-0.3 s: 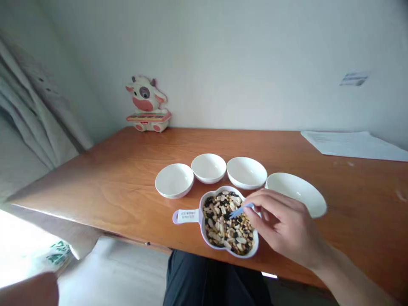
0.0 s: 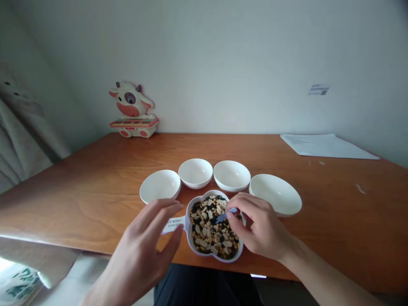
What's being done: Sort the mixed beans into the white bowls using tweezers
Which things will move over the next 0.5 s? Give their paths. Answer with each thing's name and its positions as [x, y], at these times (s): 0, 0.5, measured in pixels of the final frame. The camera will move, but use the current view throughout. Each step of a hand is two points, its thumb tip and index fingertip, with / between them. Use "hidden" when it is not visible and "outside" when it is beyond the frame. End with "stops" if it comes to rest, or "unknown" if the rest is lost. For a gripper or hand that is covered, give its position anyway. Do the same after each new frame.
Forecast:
light blue tweezers: [226, 215] [236, 202]
right hand: [231, 213]/[230, 218] [243, 199]/[236, 193]

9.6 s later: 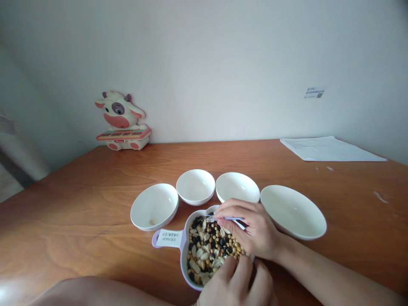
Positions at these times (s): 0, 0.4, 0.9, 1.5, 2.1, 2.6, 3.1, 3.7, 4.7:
light blue tweezers: [228, 219] [221, 220] [217, 221] [219, 215] [225, 203] [225, 205] [225, 219] stops
black bean: hidden hidden hidden [202, 213] [205, 195] [190, 192] stops
left hand: [269, 279]/[261, 281] [262, 274]/[252, 283] unknown
right hand: [223, 219]/[215, 222] [219, 222]/[211, 221] [217, 222]/[209, 223] [222, 217]/[212, 216] [221, 201]/[214, 199] [223, 205]/[219, 201] [223, 219]/[218, 221] [221, 221]/[212, 221] [223, 220]/[212, 221]

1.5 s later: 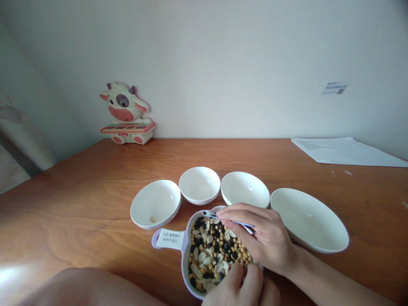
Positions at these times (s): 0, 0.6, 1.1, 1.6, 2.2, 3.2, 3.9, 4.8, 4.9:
light blue tweezers: [224, 218] [231, 205] [232, 208] [232, 224] [230, 224] [230, 225] [228, 220] [223, 222] [224, 222]
black bean: [205, 213] [208, 194] [193, 191] stops
left hand: [279, 293]/[258, 291] [271, 285]/[263, 295] [273, 294]/[265, 272] [246, 283]/[246, 265] [248, 284]/[259, 262] [250, 281]/[257, 261] [243, 286]/[246, 263] [253, 284]/[260, 264] [249, 282]/[256, 264]
right hand: [228, 222]/[217, 220] [228, 203]/[220, 200] [230, 208]/[225, 204] [229, 223]/[223, 226] [226, 225]/[217, 225] [229, 225]/[217, 225] [231, 219]/[222, 218] [224, 222]/[215, 222] [224, 222]/[215, 222]

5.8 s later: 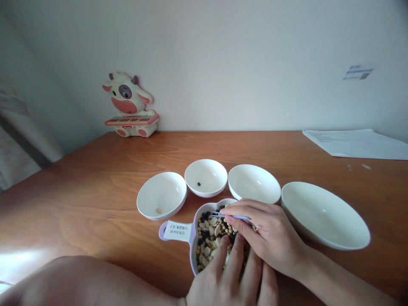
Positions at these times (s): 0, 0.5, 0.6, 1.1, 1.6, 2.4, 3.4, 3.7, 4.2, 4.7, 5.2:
light blue tweezers: [232, 216] [240, 206] [244, 200] [243, 197] [237, 210] [235, 211] [236, 212] [245, 197] [242, 200] [235, 214] [234, 214]
black bean: [212, 214] [209, 195] [198, 191] stops
black bean: hidden hidden hidden hidden hidden hidden [211, 212] [212, 190] [198, 188] stops
right hand: [231, 216]/[220, 215] [242, 208]/[230, 202] [246, 201]/[234, 194] [241, 197]/[232, 191] [240, 210]/[232, 213] [238, 211]/[230, 214] [239, 211]/[229, 212] [245, 199]/[236, 194] [242, 200]/[234, 195] [235, 212]/[226, 217] [234, 212]/[224, 217]

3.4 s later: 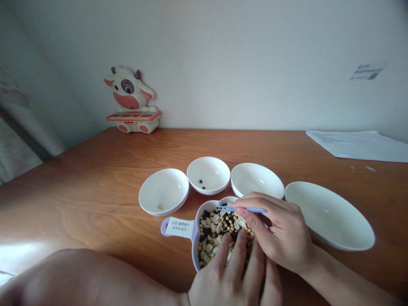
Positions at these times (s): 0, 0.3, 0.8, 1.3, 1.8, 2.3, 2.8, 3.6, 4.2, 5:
light blue tweezers: [242, 209] [251, 195] [248, 197] [240, 212] [239, 212] [243, 208] [250, 196] [249, 198] [241, 210] [244, 208]
black bean: [217, 208] [218, 187] [203, 184] stops
black bean: hidden hidden hidden hidden hidden [215, 203] [219, 185] [200, 166] stops
right hand: [244, 209]/[235, 209] [251, 197]/[242, 191] [248, 198]/[239, 193] [241, 210]/[231, 214] [240, 210]/[229, 214] [245, 207]/[233, 207] [248, 197]/[238, 191] [249, 199]/[240, 194] [241, 209]/[234, 215] [246, 208]/[235, 210]

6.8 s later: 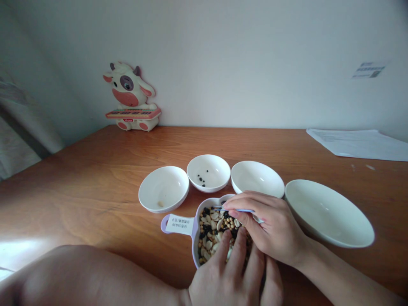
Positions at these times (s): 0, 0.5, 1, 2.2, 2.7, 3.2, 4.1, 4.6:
light blue tweezers: [235, 209] [235, 209] [248, 194] [248, 206] [242, 211] [250, 213] stops
black bean: hidden [213, 208] [217, 184] [209, 176] stops
right hand: [235, 207]/[224, 211] [235, 208]/[224, 211] [249, 196]/[238, 191] [247, 205]/[238, 205] [242, 210]/[234, 216] [248, 211]/[243, 218] [248, 212]/[246, 219] [249, 214]/[246, 220]

